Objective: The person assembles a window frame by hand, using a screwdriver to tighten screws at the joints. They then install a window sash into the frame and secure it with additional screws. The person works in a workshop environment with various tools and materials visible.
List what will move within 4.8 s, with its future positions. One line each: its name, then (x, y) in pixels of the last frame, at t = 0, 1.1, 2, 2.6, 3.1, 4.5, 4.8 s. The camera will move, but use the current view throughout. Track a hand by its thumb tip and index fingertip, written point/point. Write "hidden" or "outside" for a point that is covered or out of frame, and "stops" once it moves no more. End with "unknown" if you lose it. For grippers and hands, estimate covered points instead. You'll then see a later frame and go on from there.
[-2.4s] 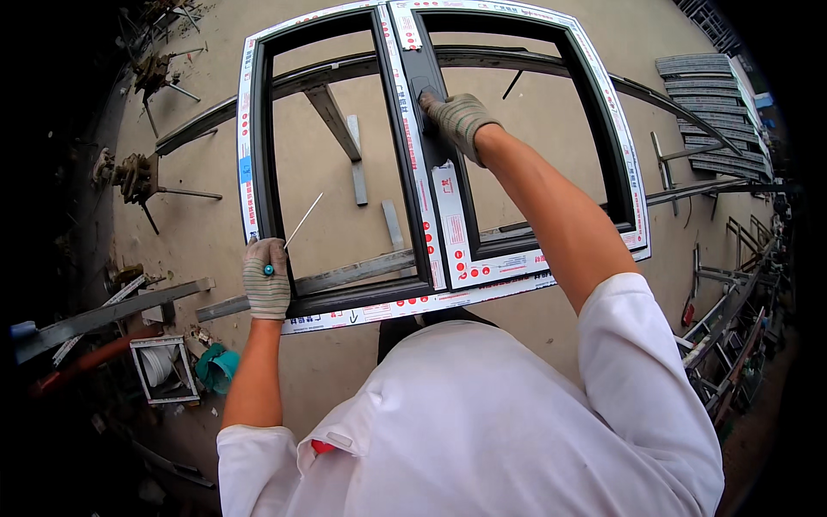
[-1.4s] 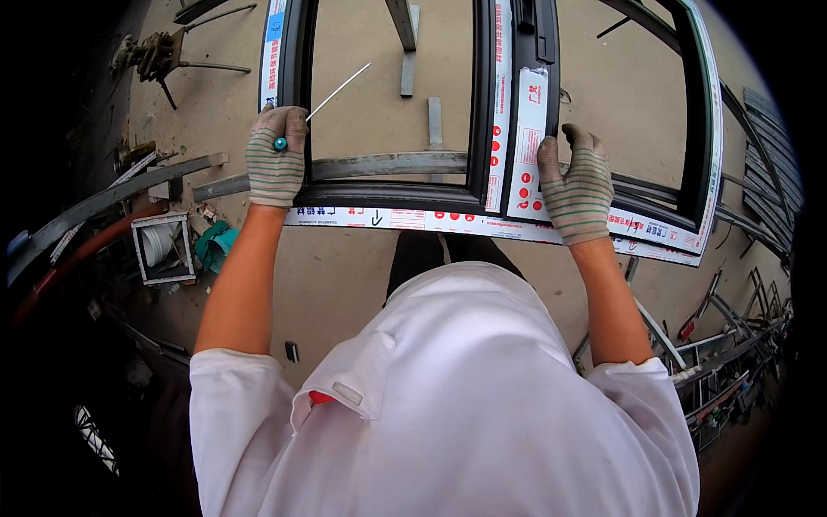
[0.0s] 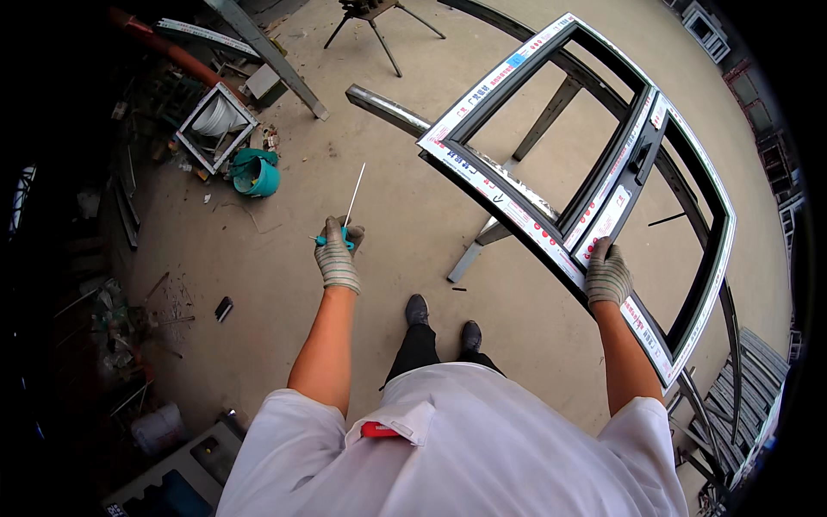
teal T-handle screwdriver: (348, 217) outside outside outside hidden hidden hidden
black window frame with white film: (623, 174) (611, 90) (568, 88) (626, 164) (629, 176) (633, 162) (631, 166)
left hand: (330, 217)/(346, 219) (287, 514)/(288, 511) outside (238, 500)/(241, 496) unknown
right hand: (604, 237)/(603, 255) (610, 206)/(619, 195) (578, 200)/(600, 187) (600, 224)/(619, 215) (594, 241)/(616, 230) (585, 274)/(609, 255) (585, 276)/(609, 261)

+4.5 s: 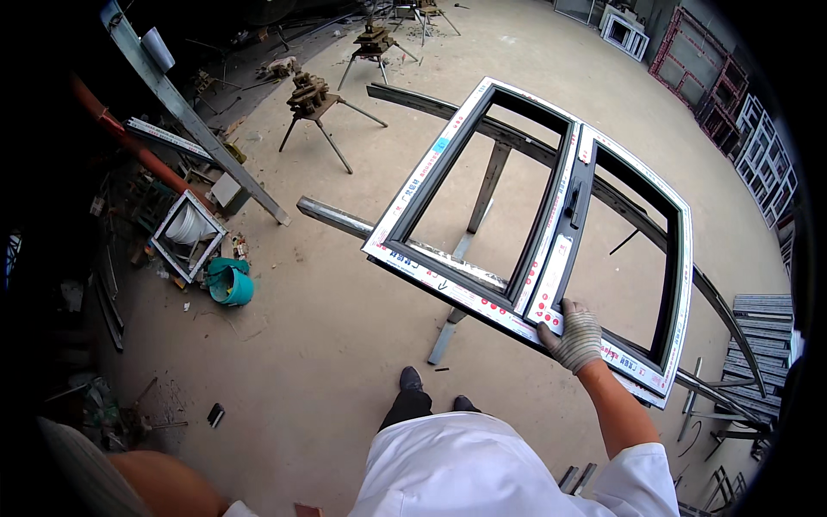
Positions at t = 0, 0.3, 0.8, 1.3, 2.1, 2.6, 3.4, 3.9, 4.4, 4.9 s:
left hand: (265, 483)/(249, 435) (233, 427)/(231, 375) (397, 174)/(389, 164) (409, 229)/(382, 211) (404, 224)/(377, 207) stops
right hand: (545, 328)/(566, 302) (545, 330)/(567, 308) (537, 334)/(562, 316) (534, 341)/(559, 324) (535, 334)/(558, 322) stops

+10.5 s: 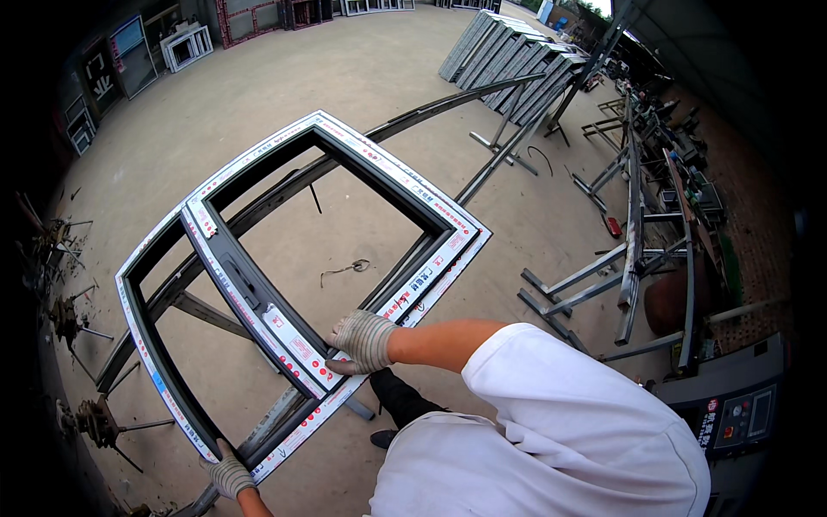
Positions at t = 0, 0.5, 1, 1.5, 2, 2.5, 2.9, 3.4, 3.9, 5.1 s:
left hand: (218, 440)/(202, 455) (219, 439)/(202, 452) (221, 440)/(203, 453) (221, 439)/(204, 454) (222, 440)/(203, 454) (222, 441)/(204, 456) (222, 440)/(204, 455) (222, 440)/(203, 455) (223, 441)/(209, 453) (227, 468)/(222, 477)

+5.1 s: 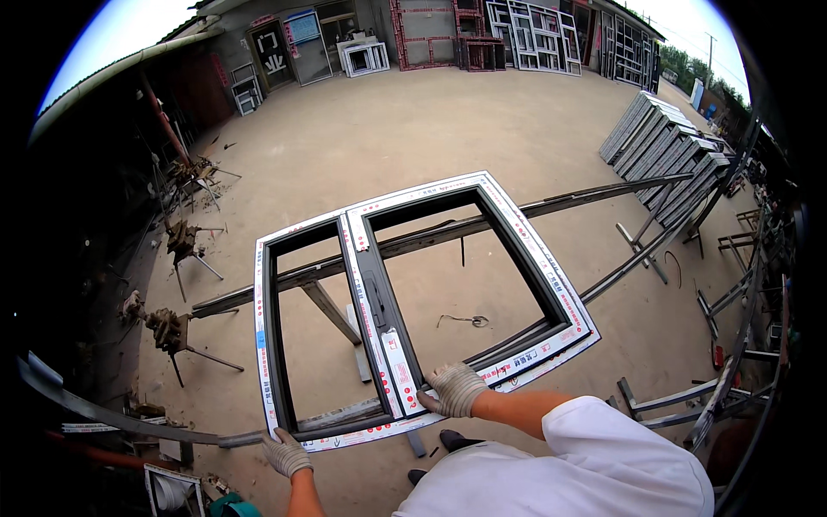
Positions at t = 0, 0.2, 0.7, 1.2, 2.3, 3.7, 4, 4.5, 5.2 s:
black window frame with white film: (371, 305) (370, 302) (373, 301) (365, 309) (388, 284) (391, 297) (325, 312) (318, 316) (325, 297)
left hand: (276, 429)/(265, 434) (277, 446)/(264, 449) outside outside outside (242, 499)/(249, 503) (219, 471)/(226, 477) (199, 439)/(203, 444) (191, 420)/(194, 423)
right hand: (423, 396)/(439, 386) (422, 397)/(438, 388) (426, 398)/(439, 385) (405, 380)/(425, 355) (419, 344)/(445, 324) (393, 368)/(420, 361) (294, 395)/(320, 398) (293, 396)/(315, 400) (301, 406)/(320, 409)

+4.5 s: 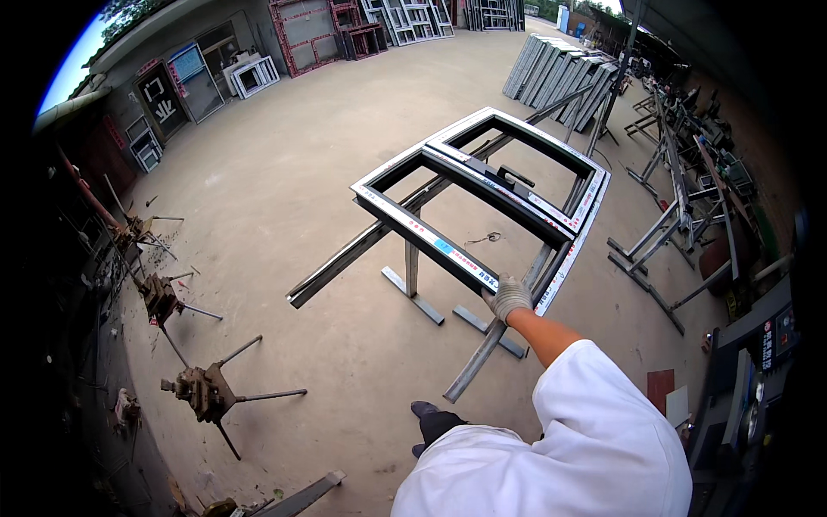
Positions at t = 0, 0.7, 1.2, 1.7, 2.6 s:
black window frame with white film: (501, 189) (492, 178) (489, 177) (484, 184) (394, 148)
left hand: (348, 472)/(355, 475) (316, 463)/(319, 466) (296, 400)/(300, 405) (275, 417)/(282, 423) (169, 336)/(174, 339)
right hand: (484, 292)/(501, 283) (493, 297)/(509, 286) (500, 297)/(517, 289) (480, 279)/(499, 266) (308, 302)/(317, 305)

